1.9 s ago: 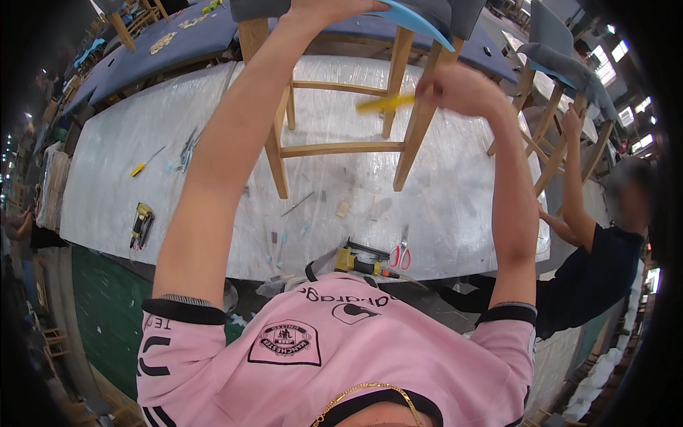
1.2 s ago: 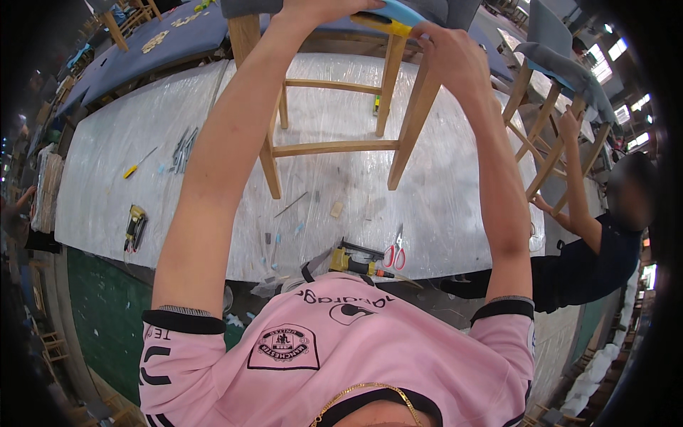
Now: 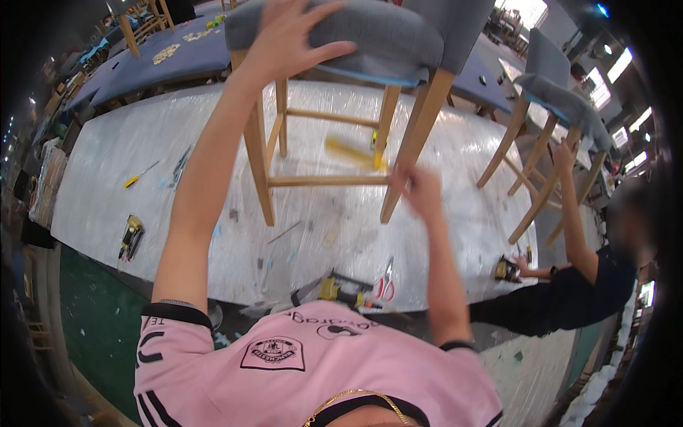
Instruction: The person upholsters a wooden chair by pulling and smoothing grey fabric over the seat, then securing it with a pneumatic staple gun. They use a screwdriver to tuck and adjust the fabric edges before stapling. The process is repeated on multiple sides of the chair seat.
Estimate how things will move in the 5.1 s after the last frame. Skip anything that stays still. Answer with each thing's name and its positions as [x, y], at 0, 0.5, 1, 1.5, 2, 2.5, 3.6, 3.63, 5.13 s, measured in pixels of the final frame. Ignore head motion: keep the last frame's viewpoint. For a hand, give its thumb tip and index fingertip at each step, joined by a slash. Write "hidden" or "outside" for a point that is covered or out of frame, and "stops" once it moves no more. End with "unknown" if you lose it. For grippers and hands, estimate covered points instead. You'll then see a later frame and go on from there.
wooden chair with grey upholstery: [352, 62] [338, 96] [339, 133] [342, 92] [352, 94] [358, 84] [348, 86] [349, 87] [347, 75]
yellow utility knife: [355, 154] [410, 258] [410, 252] stops
left hand: [332, 47]/outside [229, 105]/[237, 107] [217, 155]/[221, 151] [215, 94]/[230, 109] [223, 79]/[182, 66] [368, 67]/[370, 7] [267, 11]/[245, 5] [278, 12]/[253, 9] [394, 82]/[416, 22]
right hand: [395, 171]/[403, 172] [407, 267]/[413, 269] [417, 186]/[414, 179] [417, 126]/[415, 132] [417, 100]/[391, 129] [412, 93]/[407, 111] [421, 106]/[424, 122] [421, 107]/[424, 124] [414, 95]/[418, 105]

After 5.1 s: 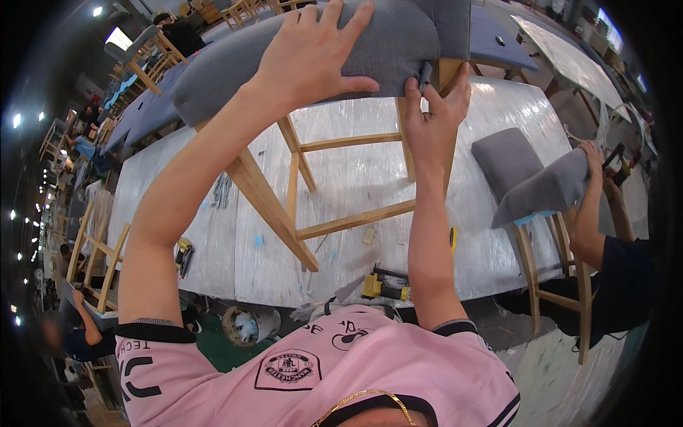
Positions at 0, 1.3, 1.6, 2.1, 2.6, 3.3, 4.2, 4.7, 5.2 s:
wooden chair with grey upholstery: [326, 83] [316, 83] [315, 81] [330, 89] [323, 97] [314, 83] [311, 88] [306, 95] [291, 89]
yellow and black pneumatic staple gun with orange coupling: [384, 286] [386, 285] [382, 304] [390, 253] [378, 200] [349, 175] [360, 196] [327, 214] [292, 182]
left hand: [376, 76]/[373, 5] [371, 67]/[371, 11] [369, 69]/[369, 12] [374, 76]/[389, 20] [348, 73]/[384, 21] [346, 30]/outside [337, 92]/[361, 26] [329, 96]/[355, 10] [325, 79]/[304, 7]
right hand: [405, 83]/[416, 93] [392, 277]/[391, 280] [398, 297]/[392, 288] [393, 199]/[422, 179] [368, 162]/[383, 136] [370, 144]/[383, 113] [357, 166]/[368, 145] [348, 169]/[357, 147] [345, 149]/[355, 117]

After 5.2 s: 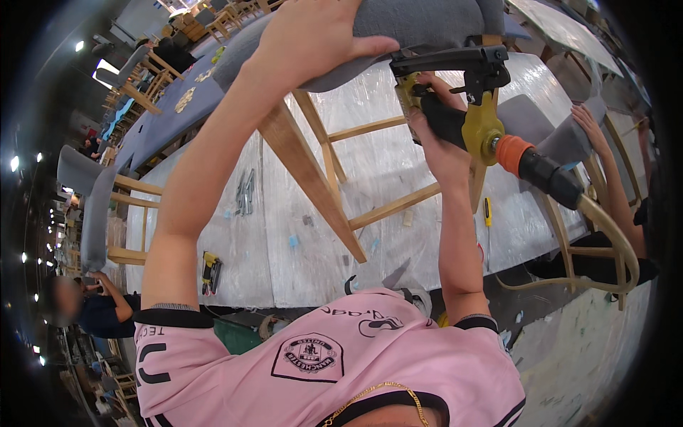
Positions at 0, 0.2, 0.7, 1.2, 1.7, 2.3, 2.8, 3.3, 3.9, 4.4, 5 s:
wooden chair with grey upholstery: [352, 56] [358, 56] [368, 59] [350, 55] [355, 54] [362, 58] [354, 57] [353, 66] [356, 58] [354, 62] [351, 68]
yellow and black pneumatic staple gun with orange coupling: [448, 105] [447, 117] [427, 137] [433, 120] [437, 135] [407, 149] [429, 133] [408, 157] [414, 136] [394, 151] [405, 165]
left hand: [391, 43]/outside [384, 56]/outside [361, 63]/[392, 2] [323, 22]/outside [358, 62]/outside [343, 75]/[371, 8] [321, 76]/[295, 1] [341, 82]/[334, 5] [313, 82]/[311, 5] [314, 79]/[326, 8] [312, 98]/[305, 18]
right hand: [411, 113]/[417, 81] [409, 124]/[417, 95] [393, 140]/[403, 111] [395, 129]/[403, 101] [395, 140]/[403, 111] [377, 150]/[385, 125] [382, 142]/[391, 109] [368, 161]/[376, 133] [373, 152]/[378, 119] [354, 162]/[358, 132] [355, 172]/[362, 143]

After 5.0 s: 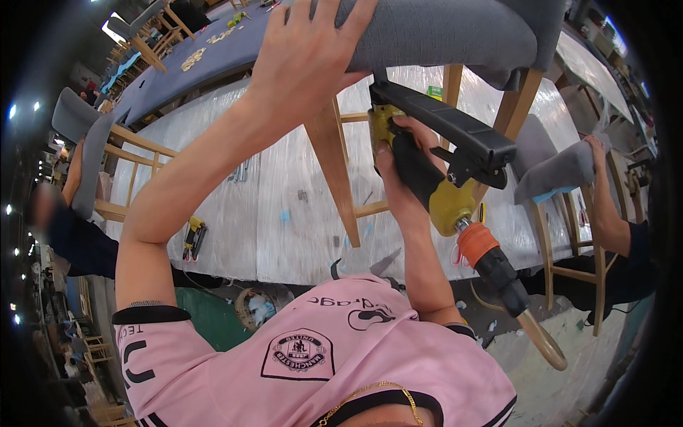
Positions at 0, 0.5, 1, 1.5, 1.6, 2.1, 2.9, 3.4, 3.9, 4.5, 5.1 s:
wooden chair with grey upholstery: [406, 48] [402, 48] [398, 47] [392, 47] [393, 47] [405, 39] [387, 34] [393, 38] [404, 40] [435, 41] [427, 32]
yellow and black pneumatic staple gun with orange coupling: [432, 152] [427, 147] [415, 150] [423, 147] [428, 152] [422, 157] [409, 122] [404, 128] [438, 153] [458, 167] [515, 132]
left hand: [357, 67]/outside [339, 70]/outside [334, 66]/outside [326, 71]/outside [331, 71]/outside [337, 57]/outside [321, 54]/outside [326, 62]/outside [327, 61]/outside [511, 27]/outside [483, 40]/outside
right hand: [382, 149]/[395, 122] [377, 147]/[388, 120] [362, 147]/[373, 120] [368, 148]/[380, 121] [368, 151]/[382, 124] [367, 157]/[378, 128] [352, 123]/[360, 89] [354, 133]/[360, 101] [384, 151]/[398, 125] [424, 164]/[442, 142] [486, 113]/[504, 98]

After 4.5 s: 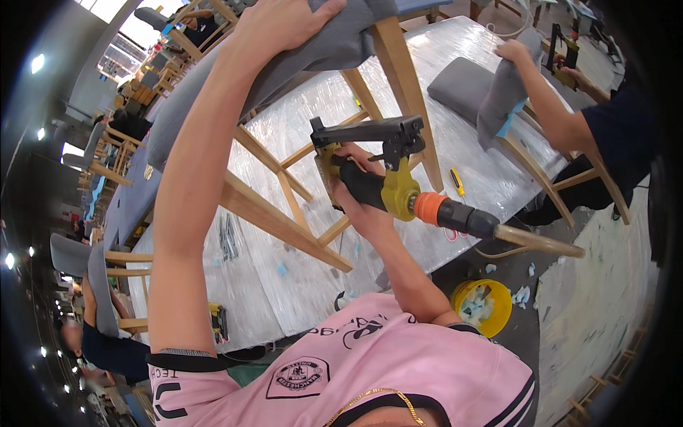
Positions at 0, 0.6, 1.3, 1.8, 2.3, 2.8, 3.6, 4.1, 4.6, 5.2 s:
wooden chair with grey upholstery: [288, 69] [280, 65] [277, 60] [265, 67] [265, 68] [278, 64] [283, 65] [281, 75] [277, 77] [272, 81]
yellow and black pneumatic staple gun with orange coupling: [368, 165] [417, 87] [396, 59] [391, 66] [391, 69] [397, 69] [401, 89] [390, 103] [395, 107] [383, 100]
left hand: [337, 7]/outside [337, 33]/outside [329, 29]/outside [326, 40]/outside [329, 46]/outside [323, 48]/outside [316, 56]/outside [316, 56]/outside [304, 61]/outside [292, 55]/outside
right hand: [336, 181]/[339, 153] [374, 98]/[382, 72] [366, 81]/[369, 61] [358, 86]/[359, 62] [358, 90]/[360, 67] [363, 89]/[364, 62] [363, 106]/[364, 81] [355, 115]/[361, 89] [354, 123]/[355, 99] [344, 119]/[344, 96]

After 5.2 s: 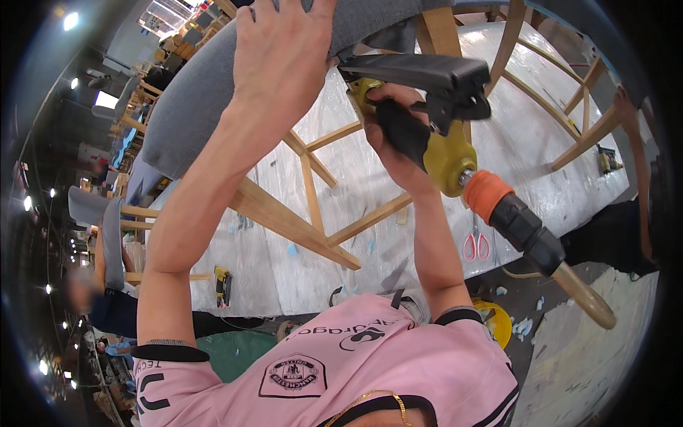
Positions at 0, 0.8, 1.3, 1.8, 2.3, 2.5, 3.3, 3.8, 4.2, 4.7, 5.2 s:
wooden chair with grey upholstery: [288, 69] [305, 85] [256, 64] [258, 42] [280, 32] [291, 36] [312, 42] [295, 58] [240, 102] [218, 120] [219, 157]
yellow and black pneumatic staple gun with orange coupling: [418, 117] [455, 274] [431, 252] [426, 256] stops
left hand: [317, 39]/outside [205, 151]/[166, 133] [226, 114]/[174, 105] [224, 93]/[178, 87] [232, 99]/[184, 96] [226, 110]/[188, 104] [213, 143]/[187, 140] [204, 166]/[181, 165] [186, 213]/[170, 213] [216, 236]/[191, 252] [234, 268]/[215, 283]
right hand: [372, 125]/[375, 98] [443, 271]/[442, 271] [413, 265]/[417, 266] outside [165, 103]/[185, 64] [198, 69]/[203, 34] outside outside [301, 19]/outside outside [210, 52]/[247, 29]

